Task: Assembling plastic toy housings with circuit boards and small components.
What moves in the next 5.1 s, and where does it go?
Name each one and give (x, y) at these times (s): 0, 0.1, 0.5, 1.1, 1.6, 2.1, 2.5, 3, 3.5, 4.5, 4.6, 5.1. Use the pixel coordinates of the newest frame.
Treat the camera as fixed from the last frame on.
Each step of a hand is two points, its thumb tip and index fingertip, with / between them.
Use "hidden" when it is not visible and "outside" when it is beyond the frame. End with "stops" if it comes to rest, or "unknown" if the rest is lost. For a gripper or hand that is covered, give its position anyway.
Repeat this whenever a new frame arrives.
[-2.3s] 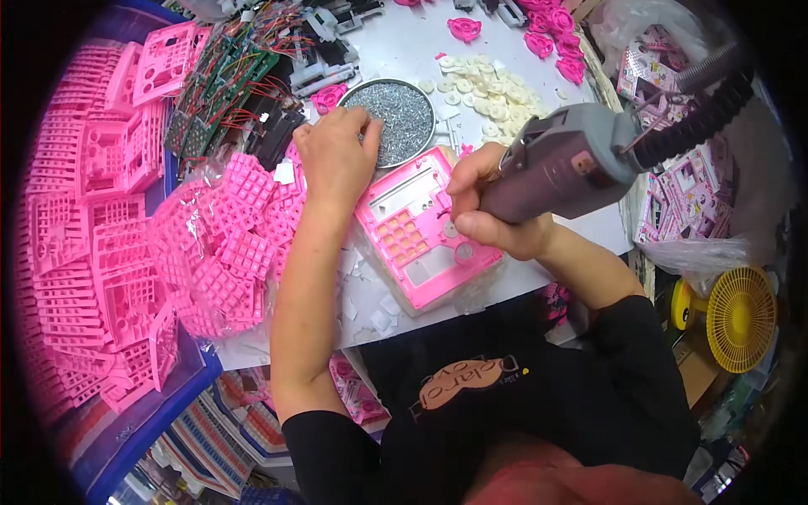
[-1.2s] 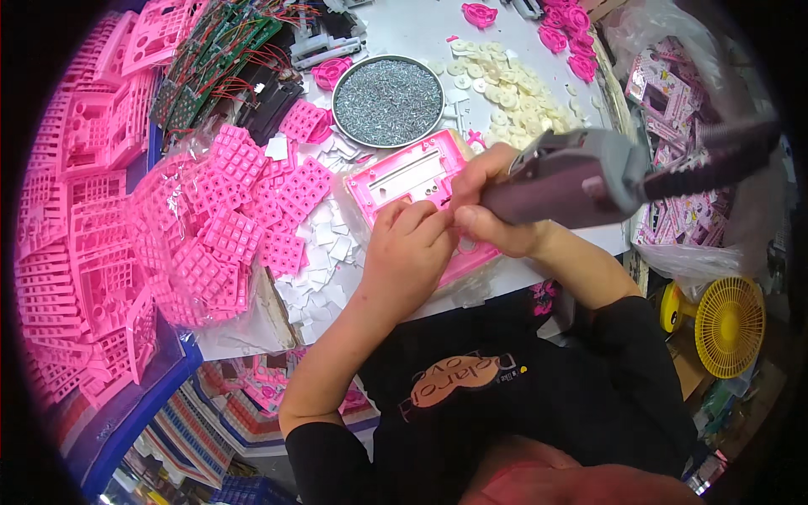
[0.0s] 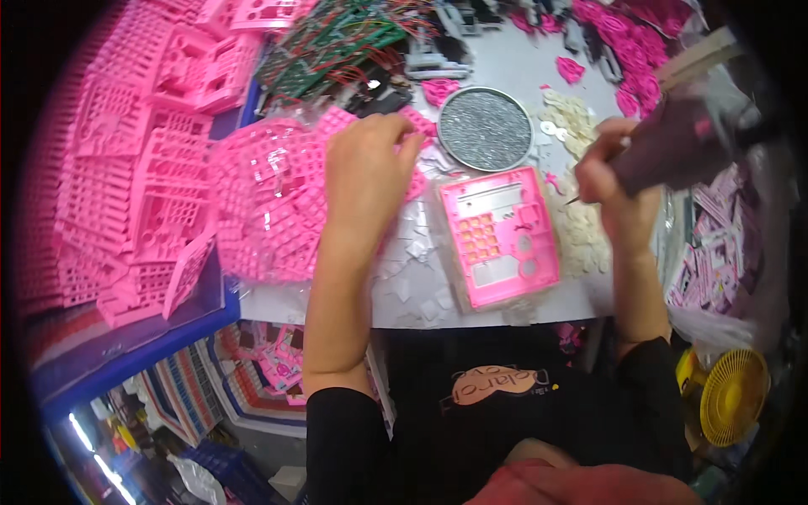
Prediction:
dark electric screwdriver: (669, 145) (679, 101) outside stops
pink keypad button grid: hidden hidden hidden (491, 339) (481, 240) hidden hidden hidden hidden hidden hidden (487, 232)
green and brown circuit board with wires: hidden hidden hidden hidden hidden hidden hidden (282, 53) (287, 140) (408, 241) (404, 240) (387, 251)
left hand: (409, 140)/(400, 136) (345, 153)/(336, 149) (342, 146)/(326, 129) (471, 326)/(482, 292) (460, 280)/(461, 269) (388, 259)/(390, 252) (285, 56)/(273, 78) (264, 25)/(258, 42) (279, 165)/(270, 137) (389, 247)/(394, 220) (390, 249)/(393, 219) (355, 261)/(394, 224)
right hand: (586, 165)/(601, 123) (611, 120)/(627, 77) (604, 155)/(646, 111) (504, 329)/(496, 310) (491, 231)/(490, 207) (485, 312)/(473, 239) (480, 308)/(469, 238) (483, 304)/(469, 241) (460, 303)/(434, 277) (492, 214)/(474, 206) (490, 211)/(472, 201) (456, 244)/(436, 232)

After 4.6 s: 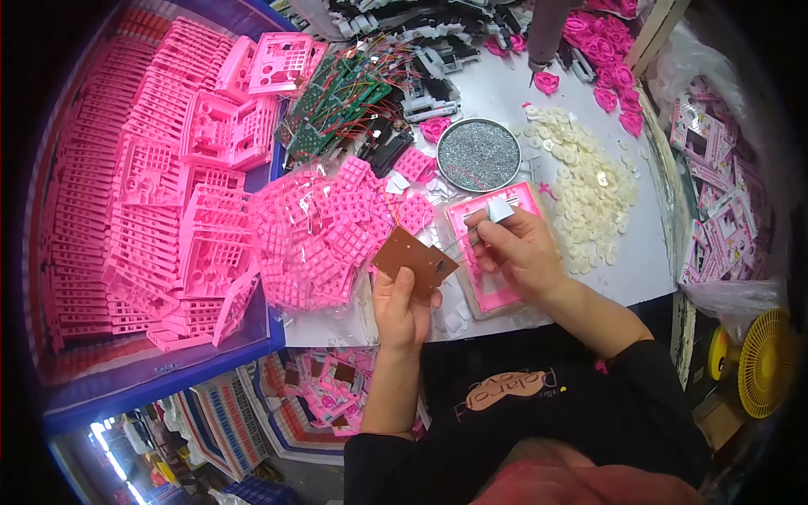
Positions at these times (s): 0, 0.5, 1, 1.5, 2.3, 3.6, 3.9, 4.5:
green and brown circuit board with wires: (414, 261) (402, 273) (473, 301) (464, 286) hidden (481, 239) (484, 239) (481, 248)
left hand: (403, 271)/(403, 246) (374, 283)/(404, 249) (458, 304)/(476, 290) (449, 288)/(459, 272) (510, 340)/(520, 314) (497, 311)/(487, 274) (492, 295)/(485, 265) (469, 136)/(456, 142)
right hand: (481, 225)/(466, 220) (460, 260)/(444, 252) (571, 294)/(563, 265) (549, 318)/(524, 326) (536, 342)/(501, 299) (504, 267)/(490, 236) (508, 286)/(491, 250) (505, 283)/(484, 251)

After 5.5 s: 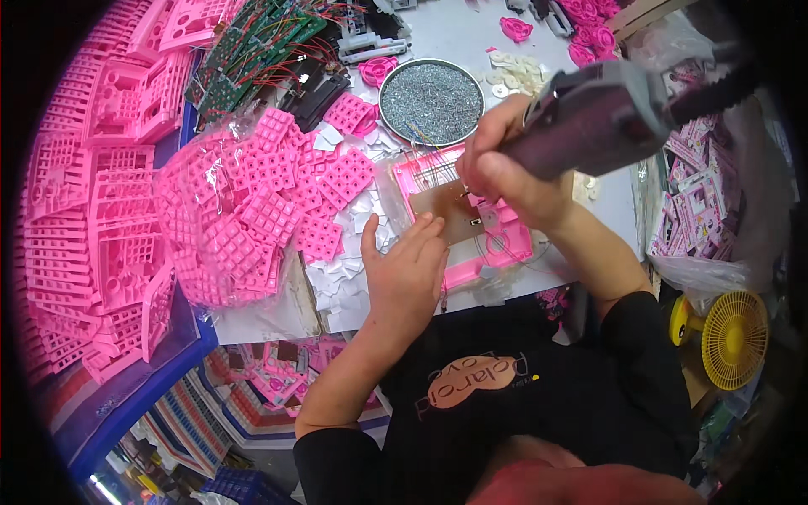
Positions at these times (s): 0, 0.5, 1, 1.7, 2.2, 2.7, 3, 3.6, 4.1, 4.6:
dark electric screwdriver: (583, 126) (562, 157) (631, 185) (588, 204) (554, 222) (594, 187) (534, 146) (538, 80) (568, 23) (568, 23)
left hand: (440, 251)/(439, 245) (444, 249)/(440, 249) (452, 240)/(450, 238) (403, 93)/(394, 91) (430, 186)/(420, 183) (441, 244)/(432, 238) (489, 289)/(480, 270) (478, 266)/(470, 259) (455, 251)/(452, 249) (444, 258)/(442, 257)
right hand: (471, 158)/(480, 133) (443, 196)/(466, 175) (537, 241)/(514, 190) (481, 251)/(484, 218) (453, 267)/(459, 239) (472, 252)/(466, 210) (409, 211)/(420, 183) (436, 200)/(415, 144) (472, 242)/(462, 229) (477, 245)/(464, 228)

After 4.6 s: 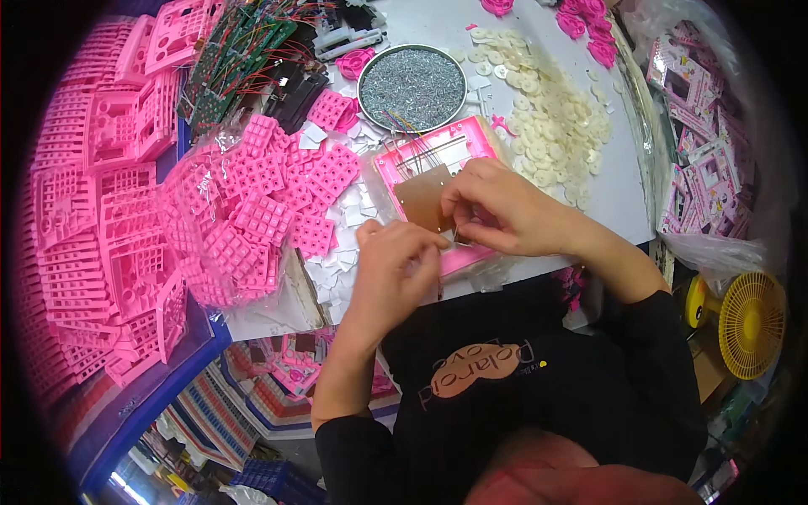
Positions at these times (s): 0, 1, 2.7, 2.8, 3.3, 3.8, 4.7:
left hand: (435, 246)/(433, 244) (447, 251)/(447, 245) (460, 249)/(455, 252) (462, 251)/(456, 253) (455, 248)/(453, 246) (446, 251)/(442, 227) (452, 240)/(446, 212)
right hand: (467, 230)/(452, 214) (468, 233)/(452, 217) (470, 247)/(468, 236) (472, 246)/(468, 233) (470, 247)/(467, 236) (456, 249)/(453, 238) (465, 235)/(465, 228)

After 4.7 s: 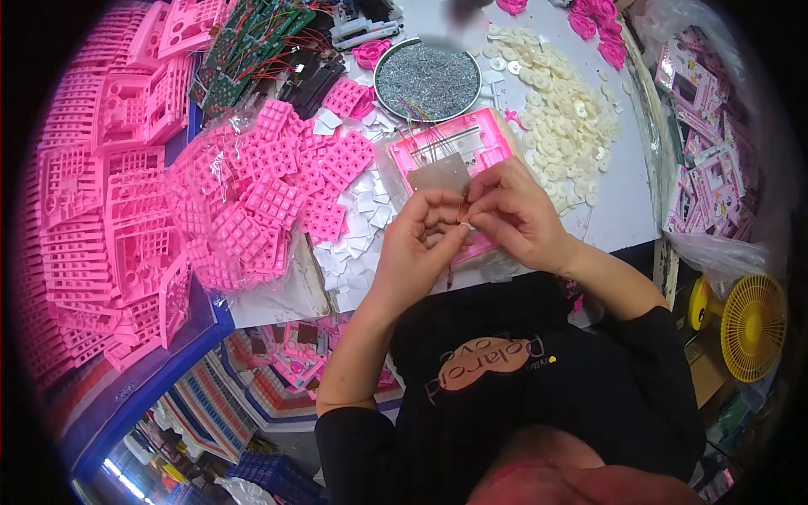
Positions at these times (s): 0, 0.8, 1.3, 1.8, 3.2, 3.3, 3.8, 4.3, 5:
left hand: (465, 229)/(459, 201) (450, 224)/(458, 213) (450, 241)/(455, 223) (442, 267)/(431, 262) (438, 251)/(444, 229) (453, 255)/(458, 234) (484, 255)/(487, 245) (480, 260)/(503, 239) (481, 252)/(504, 235)
right hand: (478, 224)/(477, 217) (470, 235)/(467, 224) (473, 241)/(462, 230) (475, 256)/(462, 237) (489, 258)/(472, 228) (485, 250)/(481, 223) (519, 247)/(518, 235) (522, 241)/(516, 228) (442, 139)/(458, 132)

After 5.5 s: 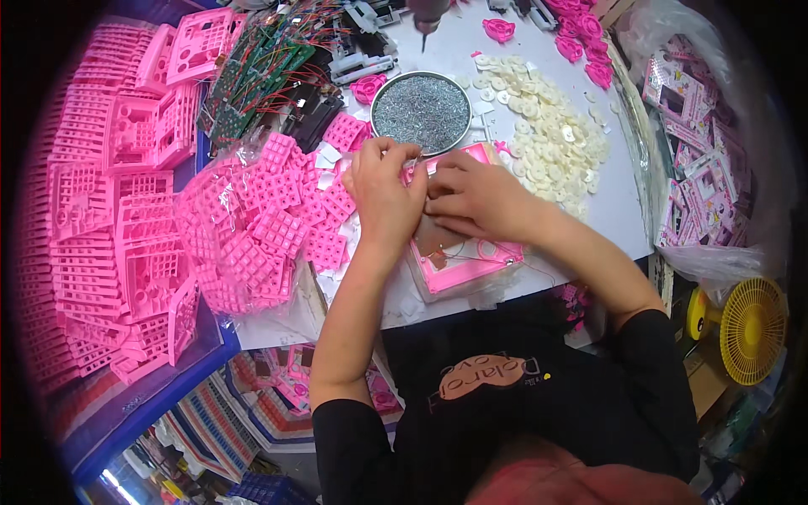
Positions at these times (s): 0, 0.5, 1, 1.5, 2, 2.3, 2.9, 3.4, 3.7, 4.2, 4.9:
left hand: (422, 166)/(415, 154) (430, 177)/(430, 169) (450, 190)/(448, 185) (450, 185)/(442, 183) (446, 179)/(439, 176) (450, 178)/(443, 175) (450, 179)/(444, 177) (448, 170)/(447, 162) (402, 159)/(388, 156) (441, 192)/(436, 186) (442, 204)/(438, 199)
right hand: (445, 213)/(439, 202) (462, 175)/(455, 161) (481, 224)/(480, 215) (479, 209)/(475, 196) (469, 195)/(470, 182) (471, 196)/(474, 186) (486, 211)/(475, 204) (475, 207)/(463, 192) (489, 209)/(476, 199) (484, 198)/(476, 188) (476, 197)/(477, 187)

